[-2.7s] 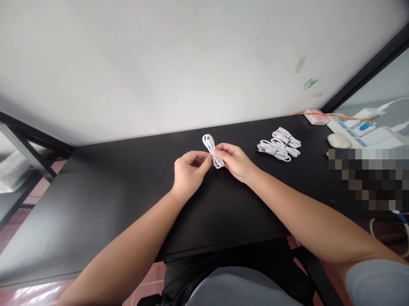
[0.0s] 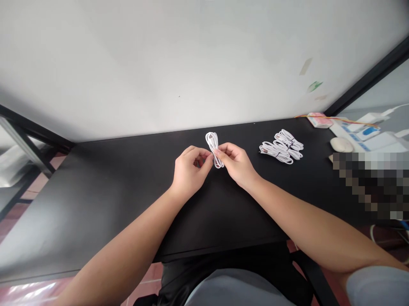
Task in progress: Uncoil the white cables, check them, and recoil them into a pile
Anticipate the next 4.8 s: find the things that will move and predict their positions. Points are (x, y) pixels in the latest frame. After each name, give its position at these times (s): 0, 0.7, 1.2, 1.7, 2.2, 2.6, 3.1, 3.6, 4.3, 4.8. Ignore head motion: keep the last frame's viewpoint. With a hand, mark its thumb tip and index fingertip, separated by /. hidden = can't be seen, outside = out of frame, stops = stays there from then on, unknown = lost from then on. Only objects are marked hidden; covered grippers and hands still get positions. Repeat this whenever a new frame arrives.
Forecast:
white USB cable: (214, 150) (214, 150) (214, 150) (213, 150) (213, 150) (212, 150) (216, 147) (220, 146) (228, 151) (263, 160)
left hand: (211, 157)/(211, 160) (213, 154)/(210, 162) (213, 157)/(211, 160) (210, 157)/(210, 161) (210, 157)/(209, 162) (211, 157)/(209, 162) (205, 156)/(209, 159) (205, 156)/(206, 161) stops
right hand: (216, 149)/(216, 154) (215, 152)/(215, 156) (216, 150)/(215, 155) (214, 151)/(214, 155) (213, 153)/(214, 156) (213, 153)/(214, 156) (216, 147)/(216, 151) (220, 143)/(215, 147) (227, 155)/(227, 155) (263, 161)/(266, 162)

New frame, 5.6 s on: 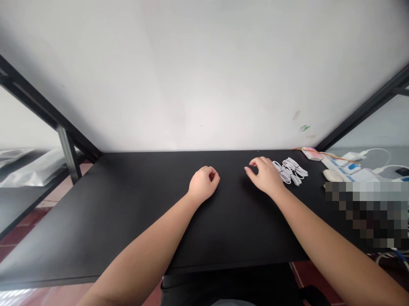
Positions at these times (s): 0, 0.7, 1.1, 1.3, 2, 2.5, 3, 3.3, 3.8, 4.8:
white USB cable: (270, 176) (272, 171) (272, 171) (272, 171) (272, 171) (272, 171) (272, 171) (272, 171) (270, 166) (245, 166)
left hand: (216, 175)/(216, 179) (221, 181)/(210, 165) (220, 183)/(209, 165) (219, 184)/(207, 165) unknown
right hand: (247, 168)/(250, 166) (227, 180)/(231, 164) (227, 180)/(232, 164) (227, 180)/(231, 163) (227, 180)/(231, 164) (228, 180)/(231, 164) (227, 180)/(230, 164) (237, 174)/(239, 164) (267, 167)/(271, 166) (246, 167)/(244, 167)

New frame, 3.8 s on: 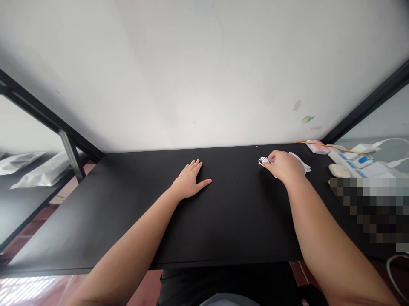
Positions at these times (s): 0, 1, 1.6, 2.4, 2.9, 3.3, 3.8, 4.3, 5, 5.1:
white USB cable: (267, 162) (238, 163) (210, 172) (207, 167) (207, 167) (207, 168) (207, 168) stops
left hand: (211, 180)/(202, 164) (211, 175)/(206, 163) (213, 172)/(211, 169) (209, 168)/(207, 166) (209, 168)/(207, 166) (209, 167)/(207, 167) (209, 168)/(207, 168) (209, 168)/(207, 168) stops
right hand: (265, 163)/(269, 162) (240, 164)/(237, 164) (215, 175)/(212, 171) (216, 168)/(212, 170) (216, 167)/(213, 170) (216, 167)/(213, 170) (216, 167)/(214, 171) (216, 168)/(215, 173) stops

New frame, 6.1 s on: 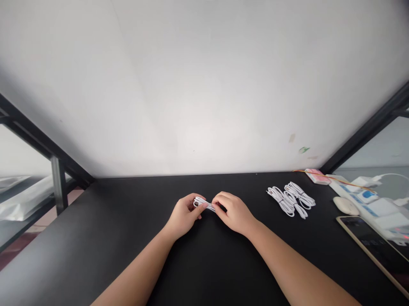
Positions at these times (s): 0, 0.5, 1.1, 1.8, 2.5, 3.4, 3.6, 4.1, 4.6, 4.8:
white USB cable: (206, 205) (203, 201) (195, 193) (212, 203) (218, 198) (212, 197) (215, 196) (212, 202) stops
white twist tie: hidden hidden (204, 206) (208, 219) stops
left hand: (208, 204)/(206, 202) (204, 198)/(202, 200) (195, 193)/(194, 193) (216, 203)/(210, 198) (215, 200)/(208, 192) (206, 191)/(209, 191) (204, 187)/(207, 192) (197, 183)/(191, 195) (192, 182)/(186, 194) (196, 183)/(189, 195)
right hand: (216, 204)/(214, 209) (215, 202)/(213, 207) (212, 210)/(210, 215) (214, 200)/(210, 200) (218, 197)/(218, 194) (218, 191)/(214, 192) (224, 183)/(216, 190) (221, 189)/(228, 202) (236, 183)/(235, 192) (231, 189)/(224, 192)

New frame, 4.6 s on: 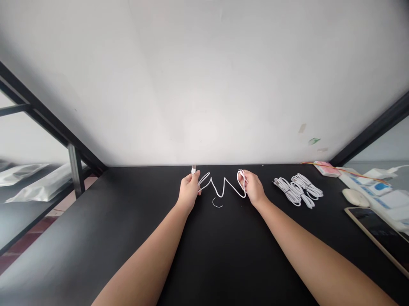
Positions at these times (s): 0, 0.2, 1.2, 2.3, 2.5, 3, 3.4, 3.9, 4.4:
white USB cable: (220, 188) (219, 188) (220, 186) (220, 183) (219, 184) (219, 179) (217, 185) (220, 182) (220, 180)
right hand: (243, 172)/(241, 181) (237, 179)/(230, 181) (233, 175)/(230, 173) (231, 175)/(222, 177) (230, 175)/(221, 179) (231, 175)/(224, 178) (233, 174)/(227, 181) (231, 175)/(225, 175) (231, 175)/(226, 174)

